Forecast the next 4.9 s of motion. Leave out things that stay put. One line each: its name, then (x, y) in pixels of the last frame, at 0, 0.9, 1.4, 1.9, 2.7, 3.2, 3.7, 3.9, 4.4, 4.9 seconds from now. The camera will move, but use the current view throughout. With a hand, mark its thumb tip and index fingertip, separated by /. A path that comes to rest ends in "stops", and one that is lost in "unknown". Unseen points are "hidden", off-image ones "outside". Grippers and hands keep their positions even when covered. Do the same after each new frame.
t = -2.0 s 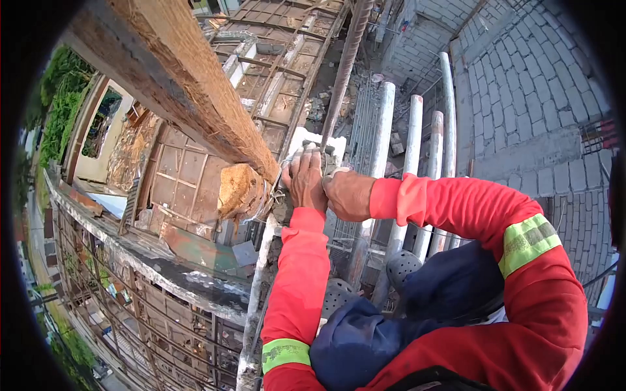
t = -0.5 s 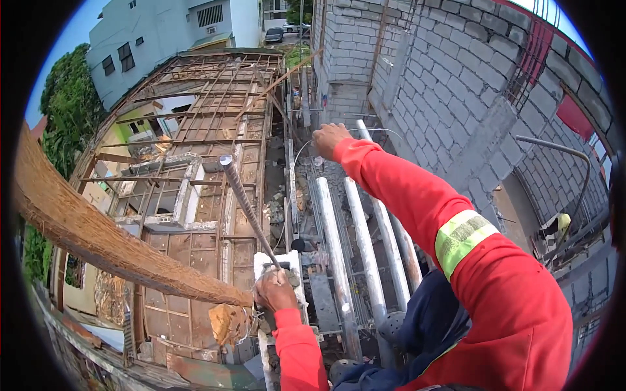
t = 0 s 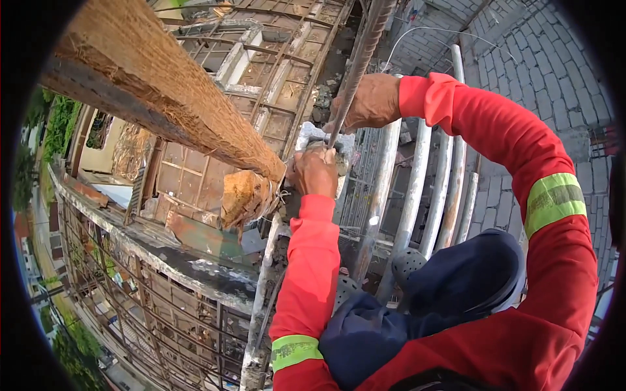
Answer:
thin metal tie wire: (389, 61) (375, 97) (374, 135) (370, 105) (393, 183) (386, 187) (423, 159) (409, 112) (386, 158) (366, 188)
left hand: (331, 151)/(325, 150) (337, 153)/(326, 149) (331, 154)/(326, 148) (330, 155)/(329, 152) (331, 169)/(324, 155) (346, 185)/(344, 165) (385, 173)/(385, 163) (385, 161)/(382, 153) (367, 184)/(362, 190) (370, 180)/(365, 185)
right hand: (354, 122)/(330, 119) (330, 130)/(341, 122) (366, 139)/(347, 133) (352, 137)/(332, 136) (395, 188)/(379, 172) (391, 195)/(377, 182) (444, 161)/(438, 159) (421, 103)/(414, 99) (400, 146)/(398, 140) (374, 206)/(370, 204)

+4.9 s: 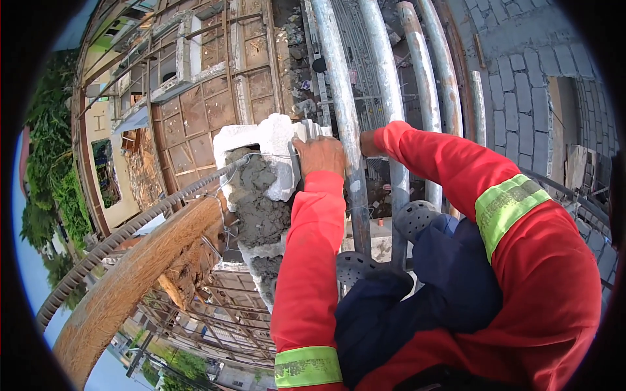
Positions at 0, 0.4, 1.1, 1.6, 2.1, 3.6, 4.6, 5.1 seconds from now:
thin metal tie wire: (337, 143) (343, 151) (315, 151) (312, 139) (324, 137) (328, 149) (316, 140) (316, 146)
left hand: (327, 144)/(326, 150) (322, 141)/(322, 147) (339, 141)/(338, 138) (350, 135)/(335, 131) (339, 133)/(334, 135) (338, 141)/(345, 145) (339, 155)/(327, 138) (339, 145)/(328, 139)
right hand: (361, 151)/(357, 149) (366, 165)/(361, 155) (383, 152)/(375, 146) (330, 137)/(317, 135) (349, 127)/(336, 124) (359, 164)/(347, 154) (313, 110)/(315, 99) (313, 117)/(310, 111)

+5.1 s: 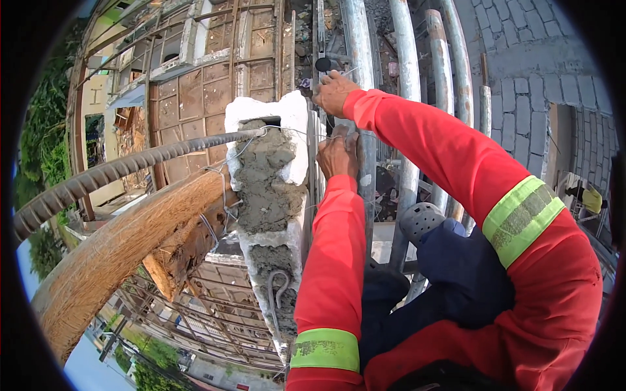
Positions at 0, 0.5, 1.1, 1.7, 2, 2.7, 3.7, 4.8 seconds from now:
thin metal tie wire: (331, 135) (345, 139) (354, 136) (347, 139) (349, 136) (357, 137) (351, 142) (337, 140)
left hand: (355, 136)/(345, 129) (348, 135)/(341, 143) (349, 134)/(347, 137) (360, 134)/(349, 132) (372, 132)/(350, 132) (362, 140)/(352, 133) (347, 143)/(344, 134) (339, 157)/(336, 159)
right hand: (331, 106)/(329, 100) (366, 149)/(360, 138) (370, 130)/(383, 128) (372, 131)/(383, 132) (385, 135)/(392, 134) (394, 148)/(393, 146) (371, 141)/(365, 136) (360, 139)/(357, 135)

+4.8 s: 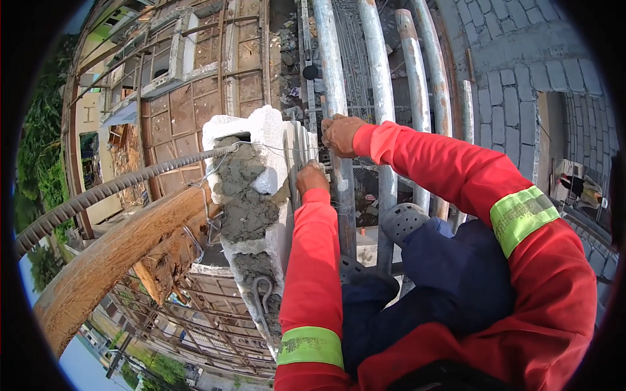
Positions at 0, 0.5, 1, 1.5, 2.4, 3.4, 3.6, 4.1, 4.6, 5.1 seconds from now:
thin metal tie wire: (315, 149) (299, 148) (317, 136) (306, 145) (325, 140) (322, 148) (324, 146) (316, 146) (310, 148) (310, 146)
left hand: (318, 165)/(316, 167) (300, 143)/(293, 140) (341, 137)/(331, 129) (303, 142)/(307, 146) (309, 141)/(304, 143) (335, 161)/(336, 154) (323, 159)/(321, 154) (311, 148)/(311, 147) (318, 150)/(321, 150) (324, 153)/(325, 154)
right hand: (336, 146)/(333, 142) (304, 138)/(305, 132) (333, 136)/(331, 138) (310, 109)/(309, 115) (363, 97)/(366, 118) (350, 206)/(342, 210) (355, 179)/(348, 178) (329, 134)/(318, 134) (324, 151)/(322, 151) (325, 142)/(319, 142)

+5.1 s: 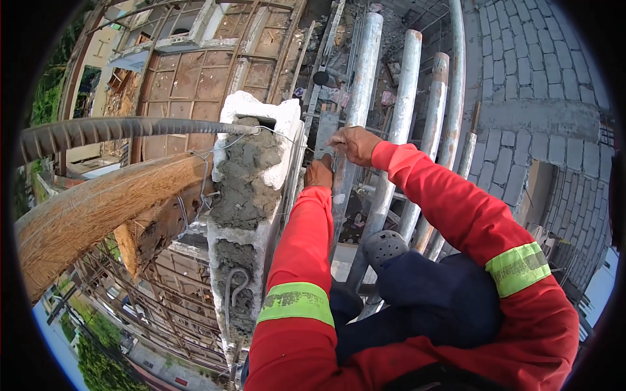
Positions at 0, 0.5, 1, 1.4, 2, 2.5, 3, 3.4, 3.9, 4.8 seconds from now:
thin metal tie wire: (318, 151) (322, 156) (320, 158) (318, 166) (332, 164) (335, 157) (319, 156) (322, 154) (323, 151) (329, 146)
left hand: (327, 161)/(327, 162) (329, 169)/(328, 168) (331, 159)/(332, 157) (333, 168)/(334, 166) (314, 175)/(317, 179) (357, 171)/(341, 150) (363, 168)/(335, 151) (365, 170)/(343, 153) (361, 168)/(341, 151) (364, 163)/(339, 145)
right hand: (337, 151)/(330, 149) (347, 140)/(335, 137) (354, 194)/(356, 190) (343, 192)/(343, 191) (357, 176)/(356, 175) (376, 181)/(377, 176) (331, 136)/(332, 132) (344, 134)/(338, 132) (356, 164)/(353, 154) (359, 171)/(367, 161)

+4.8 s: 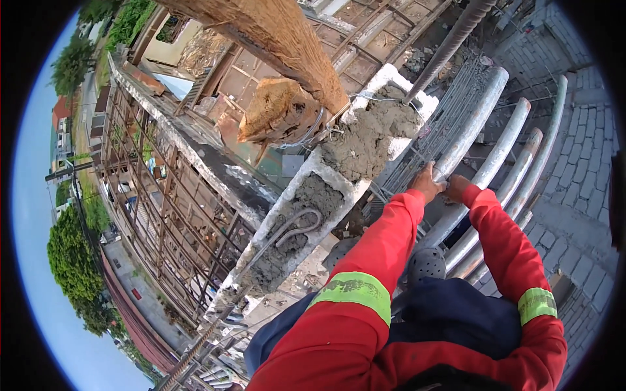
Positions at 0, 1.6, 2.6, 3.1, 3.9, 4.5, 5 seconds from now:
thin metal tie wire: (423, 156) (445, 137) (430, 151) stops
blue-handled pliers: hidden (226, 310) (246, 327) (248, 315) (277, 305) (406, 190) (353, 169)
left hand: (445, 186)/(431, 160) (446, 170)/(429, 158) (254, 333)/(241, 328) (235, 314)/(243, 315) (284, 334)/(284, 326) (374, 226)/(369, 208) (299, 132)/(272, 104)
right hand: (436, 191)/(444, 187) (445, 166)/(448, 150) (443, 160)/(442, 147) (449, 167)/(450, 162) (354, 287)/(357, 260) (389, 246)/(386, 213) (370, 205)/(379, 186)

